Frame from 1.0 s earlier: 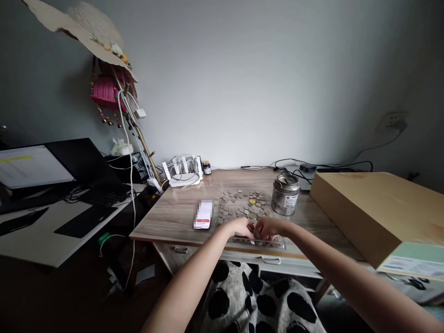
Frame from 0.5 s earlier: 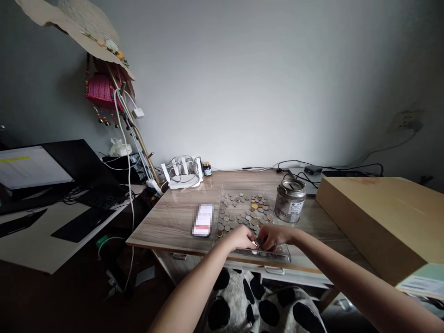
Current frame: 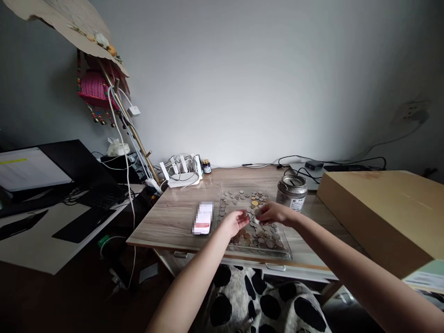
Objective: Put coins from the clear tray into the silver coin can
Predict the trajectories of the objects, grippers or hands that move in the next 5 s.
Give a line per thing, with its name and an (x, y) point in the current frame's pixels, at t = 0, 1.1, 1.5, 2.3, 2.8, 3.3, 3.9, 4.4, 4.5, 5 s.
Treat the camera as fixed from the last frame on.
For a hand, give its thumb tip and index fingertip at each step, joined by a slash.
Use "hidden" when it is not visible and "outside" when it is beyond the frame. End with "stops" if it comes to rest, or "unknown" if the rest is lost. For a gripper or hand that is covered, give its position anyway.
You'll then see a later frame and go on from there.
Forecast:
handful of coins: (243, 219) (251, 220) (249, 219) (252, 219) (248, 218) (251, 222) stops
left hand: (245, 213)/(246, 212) (255, 216)/(254, 213) (251, 209)/(251, 211) (254, 218)/(252, 211) (247, 209)/(248, 209) (251, 222)/(252, 213) (254, 212)/(255, 217) (254, 218)/(256, 215) (251, 216)/(254, 214) (257, 217)/(257, 214)
right hand: (255, 221)/(257, 222) (298, 179)/(294, 177) (253, 209)/(260, 218) (292, 179)/(294, 180) (248, 217)/(246, 216) (296, 176)/(295, 176) (253, 209)/(251, 211) (292, 178)/(292, 176) (298, 179)/(298, 179) (276, 186)/(273, 185)

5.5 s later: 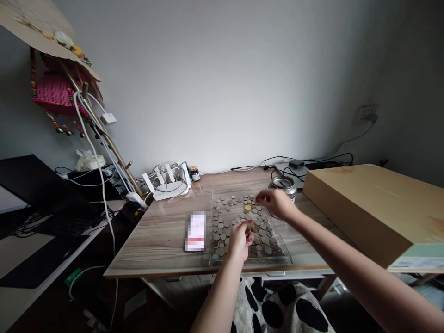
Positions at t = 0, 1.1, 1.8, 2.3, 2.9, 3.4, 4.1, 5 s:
handful of coins: (248, 230) (248, 228) (248, 229) (245, 232) (244, 230) (239, 227) hidden hidden
left hand: (249, 220)/(253, 220) (245, 217)/(252, 218) (246, 219)/(249, 217) (241, 217)/(247, 217) (232, 216)/(242, 215) (228, 215)/(241, 212) (237, 217)/(242, 215) (240, 220)/(237, 218)
right hand: (260, 198)/(258, 199) (246, 219)/(248, 226) (282, 178)/(285, 180) (251, 222)/(250, 225) (280, 179)/(281, 180) (244, 233)/(243, 237) (282, 179)/(283, 179) (246, 232)/(242, 218)

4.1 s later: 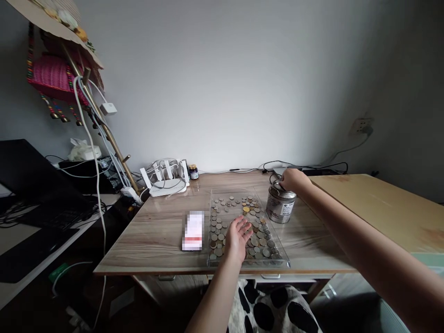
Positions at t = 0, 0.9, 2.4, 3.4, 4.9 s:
handful of coins: hidden hidden (248, 249) (242, 229) (246, 237)
left hand: (237, 219)/(242, 217) (240, 221)/(237, 220) (245, 259)/(245, 255) (239, 225)/(242, 223) (246, 230)/(245, 228)
right hand: (282, 183)/(283, 183) (244, 234)/(241, 220) (264, 260)/(256, 260) (244, 219)/(243, 223) (288, 183)/(286, 184)

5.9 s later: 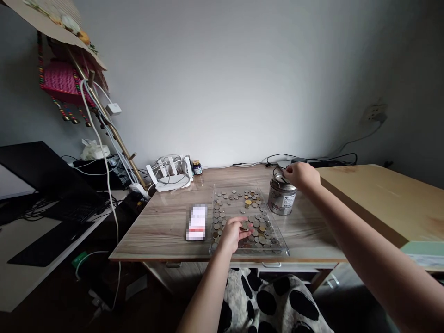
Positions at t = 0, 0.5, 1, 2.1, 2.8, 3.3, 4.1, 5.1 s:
left hand: (243, 223)/(247, 218) (247, 221)/(244, 213) (243, 226)/(243, 214) (243, 217)/(242, 213) (233, 213)/(240, 212) (233, 212)/(241, 211) (245, 204)/(239, 194) (245, 236)/(245, 227)
right hand: (283, 173)/(284, 177) (250, 208)/(250, 210) (279, 172)/(280, 170) (257, 210)/(250, 208) (274, 180)/(272, 179) (257, 195)/(253, 194) (243, 202)/(240, 200) (264, 240)/(252, 226)

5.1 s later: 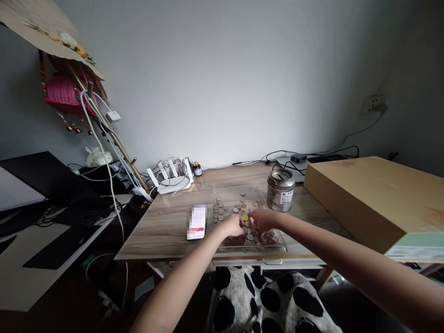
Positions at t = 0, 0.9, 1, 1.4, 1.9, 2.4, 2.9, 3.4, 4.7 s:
handful of coins: hidden hidden hidden (249, 234) (241, 220) (233, 221) (237, 221) (241, 220) (241, 216)
left hand: (244, 234)/(244, 225) (246, 246)/(248, 245) (247, 246)/(249, 245) (248, 238)/(252, 234) (238, 214)/(241, 213) (232, 213)/(231, 211) (236, 214)/(238, 211) (240, 216)/(242, 212) (246, 214)/(249, 217)
right hand: (262, 237)/(251, 224) (272, 245)/(267, 247) (271, 246)/(262, 246) (266, 250)/(263, 248) (245, 208)/(245, 209) (253, 240)/(250, 234) (244, 219)/(244, 220) (276, 174)/(277, 171) (282, 174)/(282, 174)

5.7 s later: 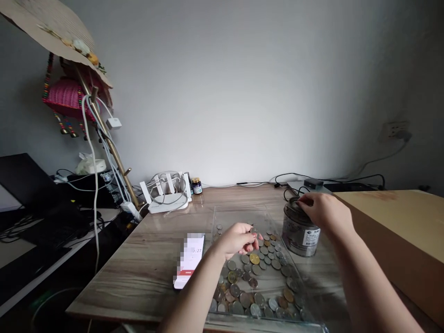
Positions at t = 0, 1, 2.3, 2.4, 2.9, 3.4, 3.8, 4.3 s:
handful of coins: (251, 236) (248, 229) (233, 218) (237, 220) (244, 234) (251, 237) hidden hidden
left hand: (261, 235)/(263, 241) (253, 230)/(255, 220) (231, 205)/(241, 212) (235, 207)/(245, 218) (247, 217)/(255, 225) (255, 235)/(255, 223) (256, 231)/(256, 221) (254, 227)/(256, 222)
right hand: (299, 200)/(300, 200) (302, 197)/(305, 199) (301, 200)/(303, 201) (292, 196)/(292, 195) (256, 217)/(253, 217) (300, 202)/(303, 201) (283, 198)/(283, 197) (283, 200)/(283, 200)

